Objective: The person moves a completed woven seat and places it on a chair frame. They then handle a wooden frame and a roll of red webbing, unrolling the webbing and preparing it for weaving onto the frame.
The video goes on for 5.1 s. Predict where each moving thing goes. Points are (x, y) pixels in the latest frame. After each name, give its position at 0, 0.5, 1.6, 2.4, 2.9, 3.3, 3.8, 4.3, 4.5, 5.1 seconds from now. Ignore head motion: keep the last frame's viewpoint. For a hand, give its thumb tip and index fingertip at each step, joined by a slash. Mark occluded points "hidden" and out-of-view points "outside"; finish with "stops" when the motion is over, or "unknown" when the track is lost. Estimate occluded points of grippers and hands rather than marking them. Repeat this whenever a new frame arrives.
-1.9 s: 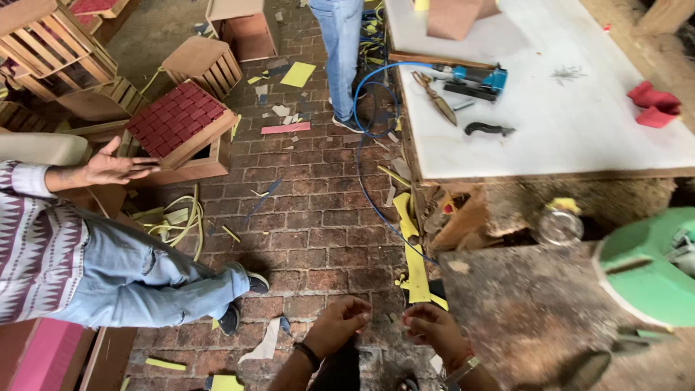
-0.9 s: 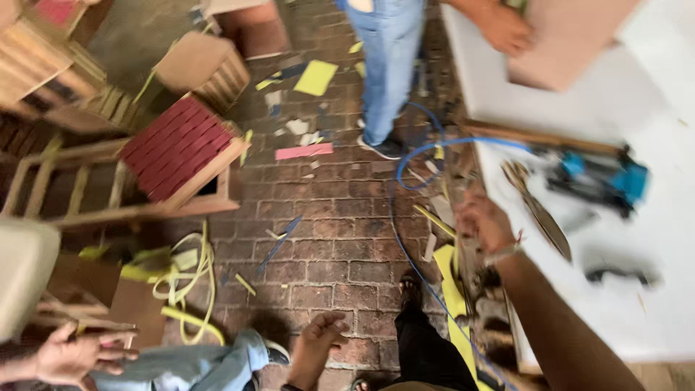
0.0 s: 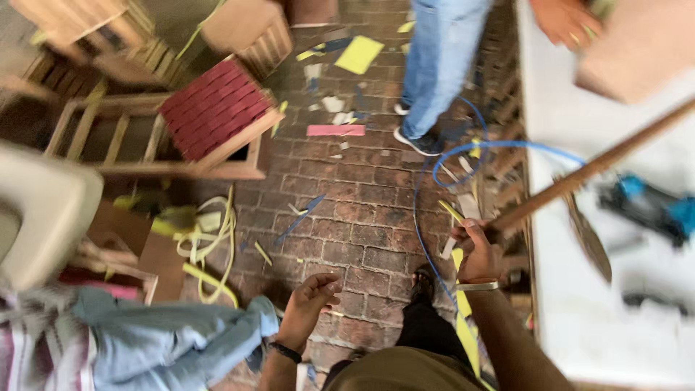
wooden-handled hammer: (592, 168) outside outside hidden outside hidden outside outside outside hidden
left hand: (332, 288)/(336, 279) outside outside outside outside outside outside outside outside outside
right hand: (475, 220)/(473, 220) outside outside outside outside outside outside outside outside outside

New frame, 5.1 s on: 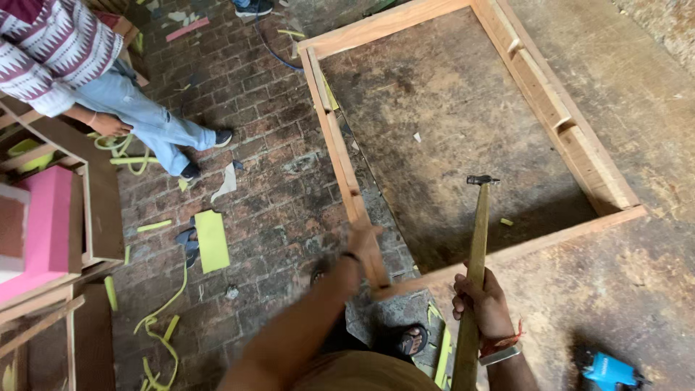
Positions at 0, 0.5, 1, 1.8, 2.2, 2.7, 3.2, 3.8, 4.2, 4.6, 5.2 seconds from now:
wooden-handled hammer: (476, 274) (388, 182) (330, 42) outside outside outside outside outside outside hidden hidden
rectangular wooden frame: (462, 147) (520, 164) (520, 164) (520, 164) (520, 164) hidden hidden hidden hidden hidden hidden
left hand: (370, 230)/(368, 232) (344, 219)/(353, 212) (287, 146)/(295, 150) (240, 40)/(249, 47) (254, 17)/(261, 23) outside outside outside outside outside outside
right hand: (462, 280)/(464, 267) (377, 194)/(403, 180) (313, 110)/(330, 102) outside outside outside outside outside outside outside outside

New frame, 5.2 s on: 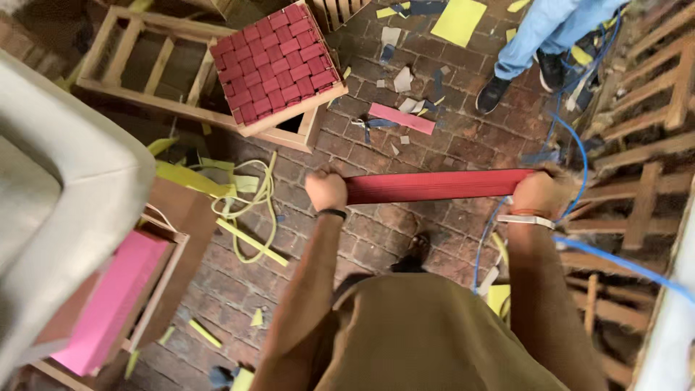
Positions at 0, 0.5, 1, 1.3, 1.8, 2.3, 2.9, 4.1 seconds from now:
short red webbing strip: (437, 186) (383, 118) outside outside outside outside outside outside
left hand: (333, 175)/(339, 176) (310, 126)/(316, 121) (354, 37)/(356, 28) outside outside outside outside outside
right hand: (532, 173)/(523, 164) (450, 111)/(438, 108) (456, 19)/(452, 14) outside outside outside outside outside

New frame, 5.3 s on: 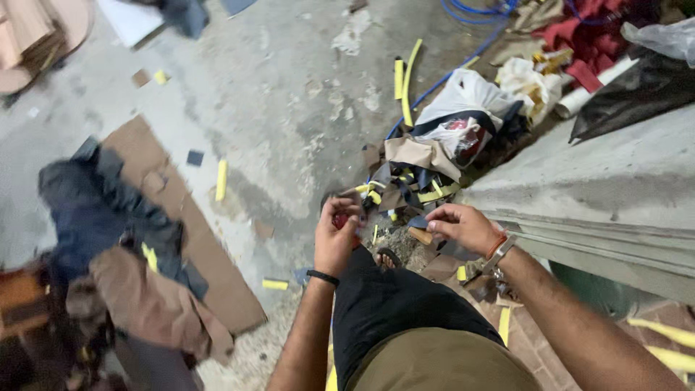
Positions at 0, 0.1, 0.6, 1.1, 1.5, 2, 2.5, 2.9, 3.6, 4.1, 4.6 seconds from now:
short red webbing strip: (341, 220) (341, 197) (350, 127) (378, 184) (390, 167) hidden hidden hidden hidden hidden hidden
roll of red webbing with black sides: (467, 139) (467, 139) (467, 139) (467, 139) (457, 153) (461, 159) (426, 223) (396, 389) outside outside outside
clear plastic bag: (465, 138) (465, 138) (465, 138) (465, 138) (458, 150) (462, 156) (437, 234) outside outside outside outside
left hand: (356, 218)/(350, 207) (357, 196)/(354, 187) (366, 131)/(360, 132) (391, 186)/(387, 186) (402, 170)/(398, 170) (399, 177)/(392, 180) (395, 198)/(410, 202) (387, 297)/(407, 311) outside outside outside
right hand: (433, 223)/(428, 220) (441, 209)/(437, 209) (462, 189)/(461, 187) (436, 163)/(437, 156) (453, 172)/(460, 180) (464, 194)/(461, 197) (454, 323)/(451, 320) outside outside outside outside

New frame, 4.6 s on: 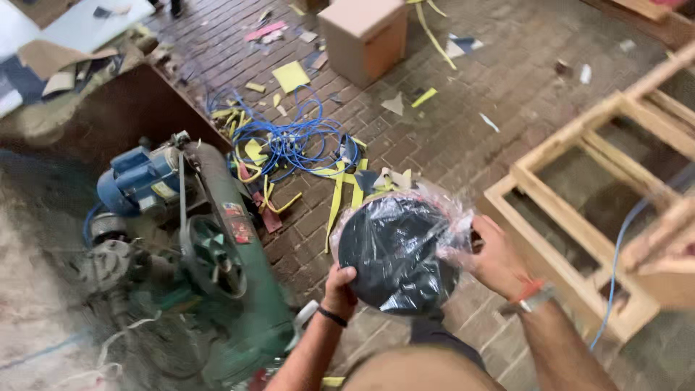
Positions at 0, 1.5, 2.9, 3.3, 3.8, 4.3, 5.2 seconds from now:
short red webbing strip: hidden hidden outside outside outside (188, 8) (188, 8)
roll of red webbing with black sides: (399, 253) outside outside outside outside outside outside
clear plastic bag: (404, 248) outside (259, 78) stops
left hand: (351, 269)/(365, 248) outside outside outside outside outside outside
right hand: (441, 255)/(450, 235) outside outside outside outside outside outside

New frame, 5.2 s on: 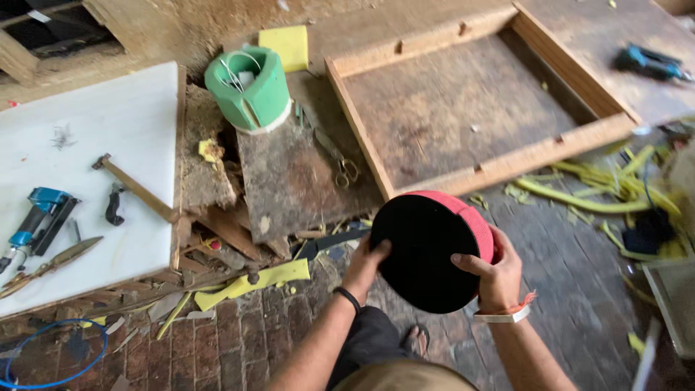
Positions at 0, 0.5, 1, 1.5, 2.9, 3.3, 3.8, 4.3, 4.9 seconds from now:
roll of red webbing with black sides: (431, 251) (405, 134) (405, 141) (394, 150) (401, 141) (398, 146) (401, 144) (399, 144) (404, 152)
left hand: (387, 246)/(385, 230) (412, 142)/(389, 134) (403, 130)/(383, 127) (386, 135)/(379, 130) (378, 119)/(375, 120) (377, 121)/(374, 122) (391, 120)/(388, 119) (347, 164)/(348, 161) (415, 161)/(384, 158)
right hand: (457, 258)/(474, 222) (410, 151)/(419, 114) (416, 143)/(394, 117) (393, 138)/(385, 134) (391, 111)/(388, 111) (385, 117)/(385, 117) (391, 119)/(389, 120) (393, 122)/(391, 124) (394, 133)/(377, 139)

